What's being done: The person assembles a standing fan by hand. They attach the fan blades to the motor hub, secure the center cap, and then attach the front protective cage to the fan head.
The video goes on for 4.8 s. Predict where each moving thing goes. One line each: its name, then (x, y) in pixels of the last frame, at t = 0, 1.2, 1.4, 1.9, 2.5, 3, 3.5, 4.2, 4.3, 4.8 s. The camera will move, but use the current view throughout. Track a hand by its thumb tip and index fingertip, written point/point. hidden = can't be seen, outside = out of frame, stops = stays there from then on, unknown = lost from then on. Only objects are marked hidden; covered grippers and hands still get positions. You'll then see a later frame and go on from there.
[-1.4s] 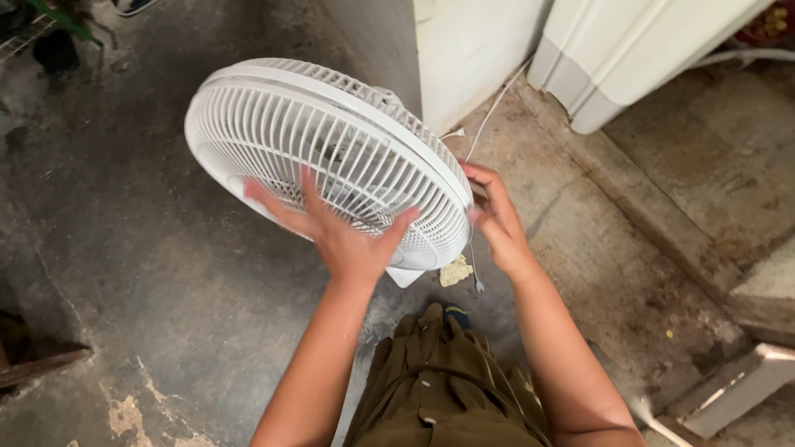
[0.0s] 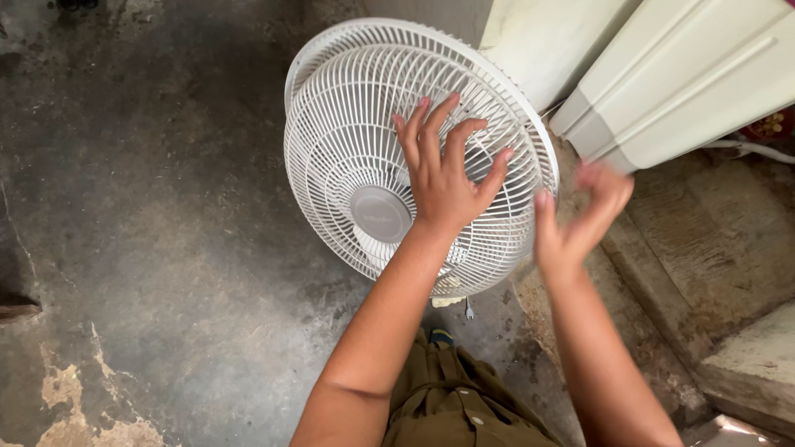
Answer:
white front fan cage: (404, 174) (383, 165) (385, 169) (372, 175) (360, 175) (379, 154) (383, 150) (381, 148) (384, 143) (388, 142)
white standing fan: (422, 143) (422, 143) (422, 143) (422, 143) (422, 143) (422, 143) (422, 143) (407, 156) (409, 153) (412, 152)
left hand: (508, 149)/(482, 124) (403, 130)/(373, 25) (403, 128)/(379, 28) (382, 150)/(358, 34) (358, 144)/(325, 24) (371, 132)/(336, 21) (374, 128)/(338, 23) (378, 121)/(343, 19) (381, 120)/(346, 17) (389, 129)/(348, 15)
right hand: (537, 191)/(578, 172) (479, 192)/(537, 172) (477, 201)/(533, 184) (469, 215)/(521, 202) (449, 212)/(511, 200) (453, 195)/(518, 178) (452, 188)/(515, 168) (446, 191)/(517, 170) (448, 191)/(519, 168) (460, 190)/(539, 169)

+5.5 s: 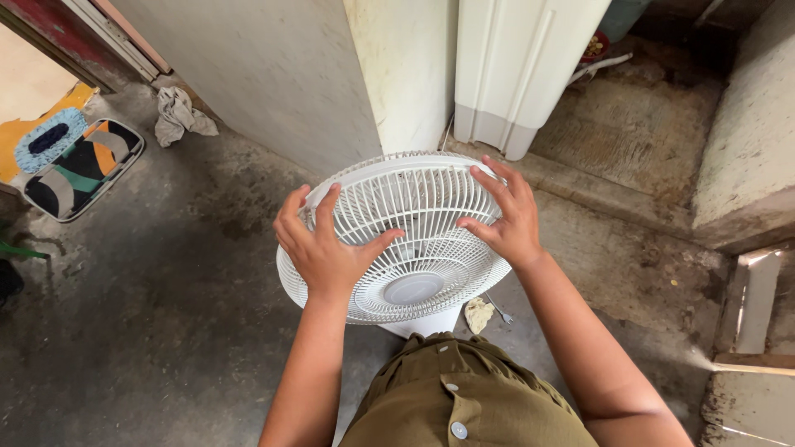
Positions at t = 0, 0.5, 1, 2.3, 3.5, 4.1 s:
left hand: (402, 230)/(335, 189) (404, 233)/(338, 193) (401, 232)/(341, 190) (428, 221)/(401, 160) (466, 231)/(456, 172) (461, 234)/(445, 175)
right hand: (453, 225)/(475, 171) (453, 223)/(476, 173) (455, 217)/(483, 173) (448, 202)/(467, 146) (459, 159)/(448, 149) (452, 157)/(454, 148)

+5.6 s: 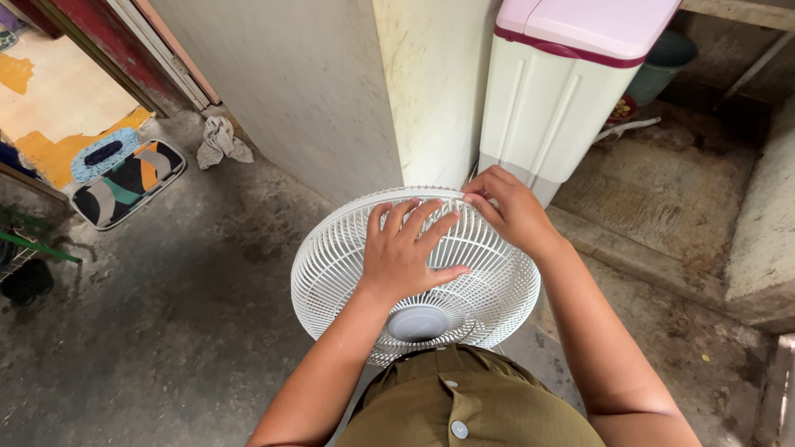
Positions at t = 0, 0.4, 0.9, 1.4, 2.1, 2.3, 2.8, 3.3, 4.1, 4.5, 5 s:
white front fan cage: (416, 281) (416, 281) (414, 281) (412, 283) (413, 285) (411, 284) (409, 285) (408, 283) (401, 284) (389, 285) (360, 296)
white standing fan: (416, 268) (416, 269) (414, 269) (412, 270) (413, 272) (411, 271) (409, 273) (407, 270) (397, 270) (383, 270) (356, 281)
left hand: (470, 269)/(454, 214) (467, 272)/(451, 215) (466, 268)/(430, 202) (468, 264)/(435, 191) (471, 270)/(440, 208) (473, 264)/(452, 212) (435, 283)/(391, 217) (433, 279)/(389, 205) (352, 269)/(315, 213) (357, 267)/(323, 219) (334, 287)/(304, 212)
right hand: (468, 199)/(469, 193) (465, 208)/(468, 196) (444, 258)/(459, 195) (441, 255)/(467, 193) (444, 255)/(470, 198) (445, 255)/(469, 197) (451, 247)/(454, 188) (445, 260)/(456, 193) (443, 259)/(456, 198) (419, 263)/(437, 184) (363, 287)/(373, 207)

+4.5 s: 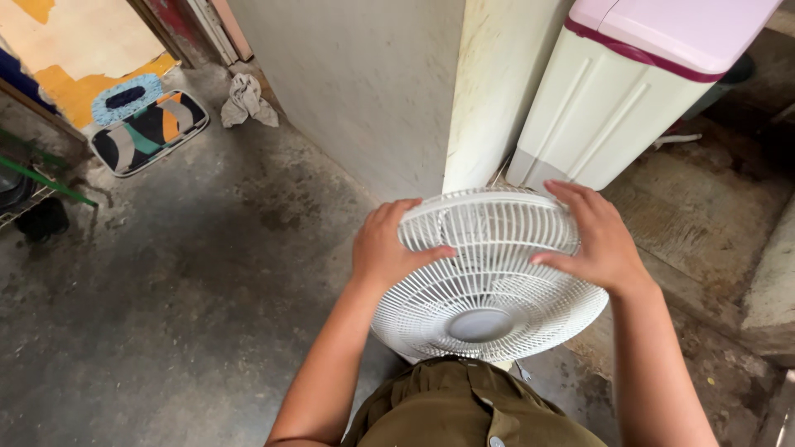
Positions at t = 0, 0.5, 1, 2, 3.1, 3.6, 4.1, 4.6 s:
white front fan cage: (487, 279) (456, 287) (445, 293) (441, 294) (479, 270) (473, 274) (455, 285) (441, 285)
white standing fan: (482, 263) (453, 271) (439, 276) (432, 278) (467, 255) (468, 256) (453, 266) (442, 266)
left hand: (453, 257)/(417, 203) (430, 275)/(398, 193) (397, 285)/(382, 200) (354, 332)/(359, 253) (372, 322)/(364, 264) (366, 323)/(361, 275) (375, 342)/(379, 301) (385, 339)/(386, 303)
right hand: (529, 261)/(549, 181) (464, 278)/(478, 197) (466, 277)/(483, 203) (478, 285)/(516, 214) (497, 350)/(556, 354) (480, 370)/(449, 345) (462, 341)/(449, 309) (457, 349)/(447, 319)

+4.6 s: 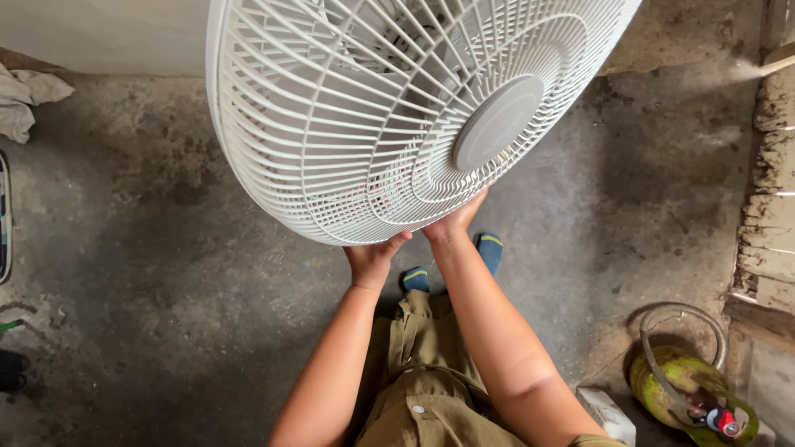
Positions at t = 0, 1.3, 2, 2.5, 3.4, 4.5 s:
white front fan cage: (416, 112) (401, 78) (366, 87) (407, 63) outside outside
white standing fan: (397, 87) (397, 49) (370, 46) (416, 23) outside outside
left hand: (406, 233)/(369, 191) (381, 234)/(359, 195) (378, 238)/(379, 203) (643, 216)/(632, 169) (687, 47)/outside outside
right hand: (489, 170)/(450, 147) (603, 73)/(553, 54) (642, 35)/(583, 25) (699, 20)/outside (743, 12)/outside outside

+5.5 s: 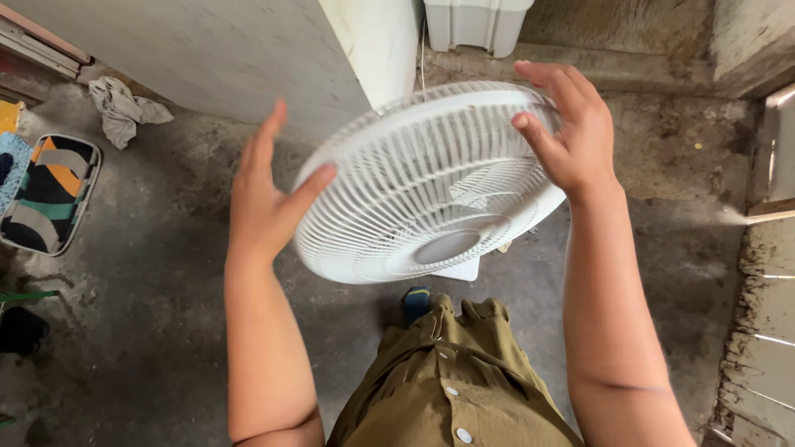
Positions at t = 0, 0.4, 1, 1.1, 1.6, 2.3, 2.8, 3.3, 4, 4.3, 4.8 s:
white front fan cage: (432, 192) (430, 201) (416, 198) (416, 196) (412, 196) (401, 189) (404, 193) (402, 201) (410, 201) (411, 200) (405, 196)
white standing fan: (425, 174) (417, 185) (397, 177) (396, 175) (395, 175) (392, 170) (393, 175) (391, 180) (395, 182) (397, 182) (389, 182)
left hand: (339, 180)/(279, 107) (354, 204)/(344, 144) (374, 213)/(339, 150) (385, 222)/(337, 155) (386, 212)/(336, 152) (413, 195)/(344, 126) (427, 198)/(366, 119) (431, 209)/(359, 120) (338, 218)/(317, 145) (327, 215)/(330, 160) (310, 217)/(319, 157)
right hand: (500, 120)/(518, 71) (362, 178)/(382, 100) (380, 135)/(392, 114) (384, 138)/(400, 113) (386, 144)/(409, 106) (392, 158)/(435, 99) (378, 148)/(401, 110) (365, 143)/(375, 82) (389, 130)/(395, 83) (314, 187)/(316, 126) (308, 178)/(334, 136)

